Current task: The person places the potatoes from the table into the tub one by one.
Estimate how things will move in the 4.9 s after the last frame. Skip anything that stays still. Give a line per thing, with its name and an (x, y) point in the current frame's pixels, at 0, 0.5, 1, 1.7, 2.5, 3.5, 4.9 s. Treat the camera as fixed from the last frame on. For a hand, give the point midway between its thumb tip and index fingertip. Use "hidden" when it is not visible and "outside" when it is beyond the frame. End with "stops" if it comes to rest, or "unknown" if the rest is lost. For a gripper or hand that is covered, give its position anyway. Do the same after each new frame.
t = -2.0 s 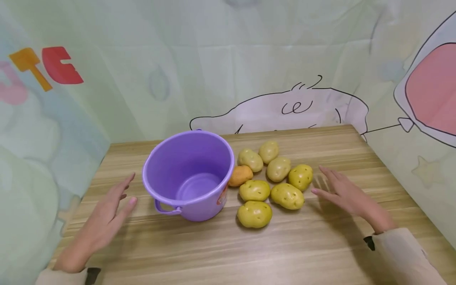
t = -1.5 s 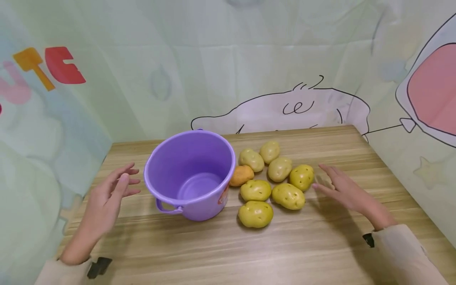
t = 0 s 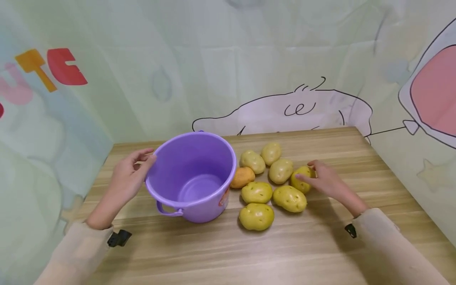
yellow spotted potato: (303, 179) (302, 179) (303, 179) (305, 178) (304, 165) (286, 148) (242, 141)
right hand: (292, 169) (289, 171) (289, 171) (292, 170) (290, 157) (272, 140) (226, 134)

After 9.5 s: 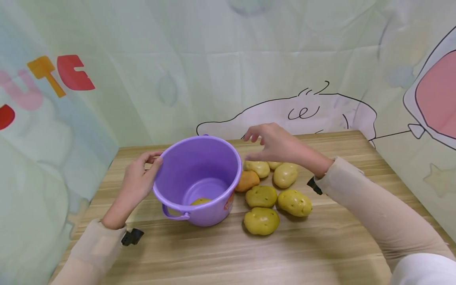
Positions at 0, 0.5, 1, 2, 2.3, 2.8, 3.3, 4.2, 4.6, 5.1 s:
right hand: (237, 151) (248, 153) (260, 159) (269, 170) (270, 172) (269, 175) (268, 177) (268, 178) (269, 178) (272, 176)

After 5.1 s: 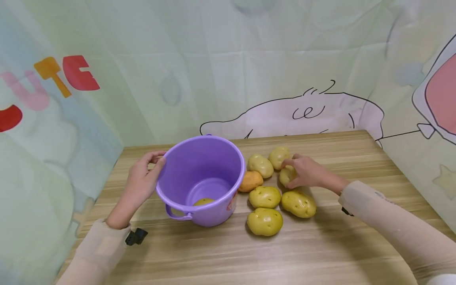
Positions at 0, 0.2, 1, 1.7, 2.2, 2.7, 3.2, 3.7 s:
pale beige potato: (289, 176) (290, 175) (293, 172) (292, 162) (286, 156) (275, 150) (260, 145) (239, 146)
right hand: (275, 177) (275, 176) (278, 174) (276, 166) (270, 160) (259, 155) (245, 151) (226, 153)

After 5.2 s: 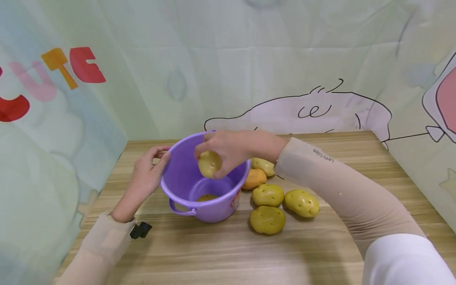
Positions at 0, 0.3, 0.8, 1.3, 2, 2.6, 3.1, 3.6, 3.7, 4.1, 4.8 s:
pale beige potato: (211, 163) (213, 165) (217, 181) stops
right hand: (199, 169) (202, 170) (203, 168) (206, 165) (211, 158) (225, 150) (242, 147) (253, 147) (254, 148) (258, 150) (267, 154)

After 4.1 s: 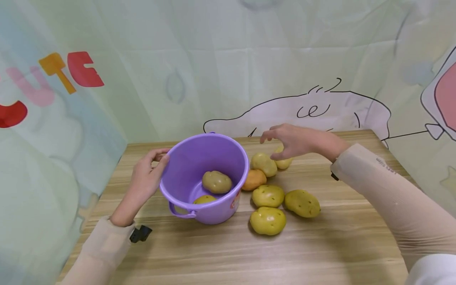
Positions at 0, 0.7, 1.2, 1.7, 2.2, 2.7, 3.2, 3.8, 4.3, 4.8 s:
pale beige potato: (283, 158) (283, 158) (282, 156) (281, 157) (280, 158) (281, 158) (282, 158) (286, 157) (288, 150) (289, 142)
right hand: (257, 151) (266, 155) (266, 155) (267, 158) (268, 161) (268, 161) (269, 161) (273, 160) (275, 154) (276, 145)

